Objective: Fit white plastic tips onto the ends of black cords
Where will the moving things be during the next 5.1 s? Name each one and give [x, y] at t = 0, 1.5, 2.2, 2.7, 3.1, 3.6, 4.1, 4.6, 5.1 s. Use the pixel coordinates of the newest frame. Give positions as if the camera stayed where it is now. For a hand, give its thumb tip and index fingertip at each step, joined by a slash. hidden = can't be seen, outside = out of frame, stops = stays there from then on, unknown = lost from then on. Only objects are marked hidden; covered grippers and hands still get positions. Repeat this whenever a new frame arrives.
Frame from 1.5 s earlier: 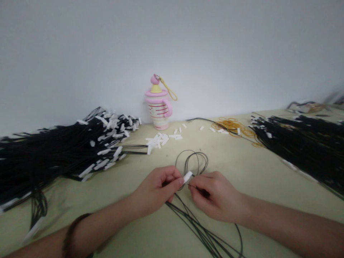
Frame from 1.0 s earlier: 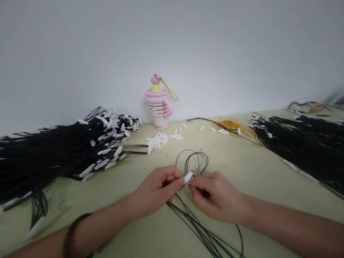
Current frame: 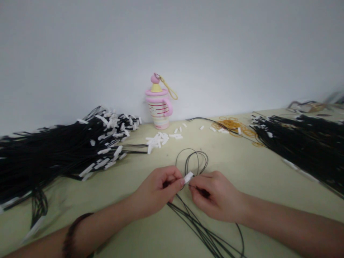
right hand: [196, 192]/[197, 198] [195, 192]/[197, 198] [195, 192]/[197, 198] [195, 192]/[196, 198] [194, 190]/[192, 195] stops

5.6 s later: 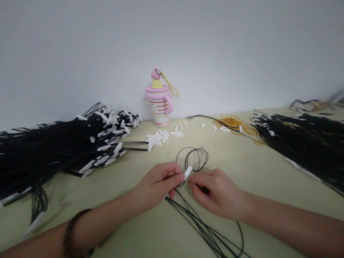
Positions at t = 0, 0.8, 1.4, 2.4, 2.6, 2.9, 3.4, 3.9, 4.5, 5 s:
right hand: [195, 187]/[191, 191] [195, 188]/[194, 192] [195, 188]/[194, 193] [196, 189]/[195, 194] stops

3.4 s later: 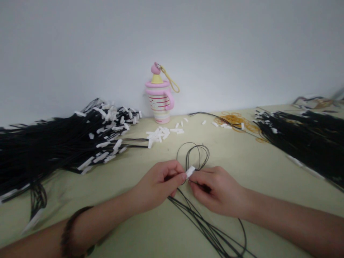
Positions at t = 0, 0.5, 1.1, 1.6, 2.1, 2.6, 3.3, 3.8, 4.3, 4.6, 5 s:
right hand: [196, 186]/[197, 192] [196, 187]/[197, 192] [195, 186]/[197, 191] [196, 186]/[198, 192] [196, 187]/[197, 192] [196, 187]/[197, 192] [197, 187]/[194, 192] [196, 182]/[193, 185] [196, 183]/[196, 185] stops

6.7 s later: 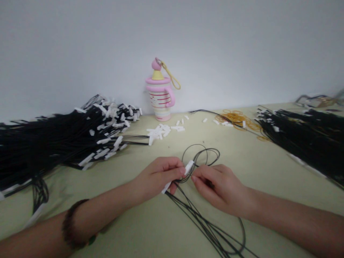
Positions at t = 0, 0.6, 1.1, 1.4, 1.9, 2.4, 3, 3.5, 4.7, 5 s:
black cord bundle with white plastic tips: [188, 170] [184, 166] [184, 165] [184, 164] [184, 164] [184, 164] [184, 164] [185, 166] [188, 176] [190, 177]
left hand: [187, 170]/[184, 179] [183, 166]/[180, 174] [183, 164]/[180, 173] [182, 164]/[178, 173] [182, 163]/[178, 173] [182, 165]/[177, 174] [182, 164]/[178, 173] [184, 166]/[178, 175] [188, 175]/[181, 185] [188, 176]/[180, 186]
right hand: [198, 182]/[197, 185] [211, 154]/[210, 156] [221, 143]/[216, 141] [201, 170]/[204, 176] [201, 172]/[207, 180] [203, 173]/[205, 184] [202, 173]/[203, 184] [201, 176]/[203, 184] [202, 188]/[200, 193] [202, 190]/[200, 193]

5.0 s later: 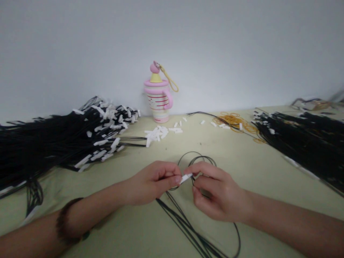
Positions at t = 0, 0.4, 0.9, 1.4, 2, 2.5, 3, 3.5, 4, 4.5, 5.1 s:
black cord bundle with white plastic tips: [185, 179] [185, 180] [186, 182] [186, 183] [184, 169] [183, 172] [175, 167] [189, 188] [184, 173] [178, 164] [173, 159]
left hand: [183, 178]/[176, 188] [184, 180]/[176, 188] [184, 181]/[176, 189] [184, 182]/[176, 190] [180, 168]/[174, 177] [177, 171]/[171, 180] [170, 167]/[165, 176] [187, 191]/[177, 200] [184, 175]/[176, 184] [176, 164]/[171, 173] [170, 156]/[167, 163]
right hand: [197, 192]/[195, 195] [195, 190]/[192, 193] [194, 192]/[197, 198] [192, 190]/[193, 196] [196, 180]/[190, 181] [197, 165]/[191, 162] [206, 156]/[201, 157] [211, 146]/[202, 140] [193, 218]/[181, 220] [220, 129]/[218, 131] [203, 168]/[206, 178]

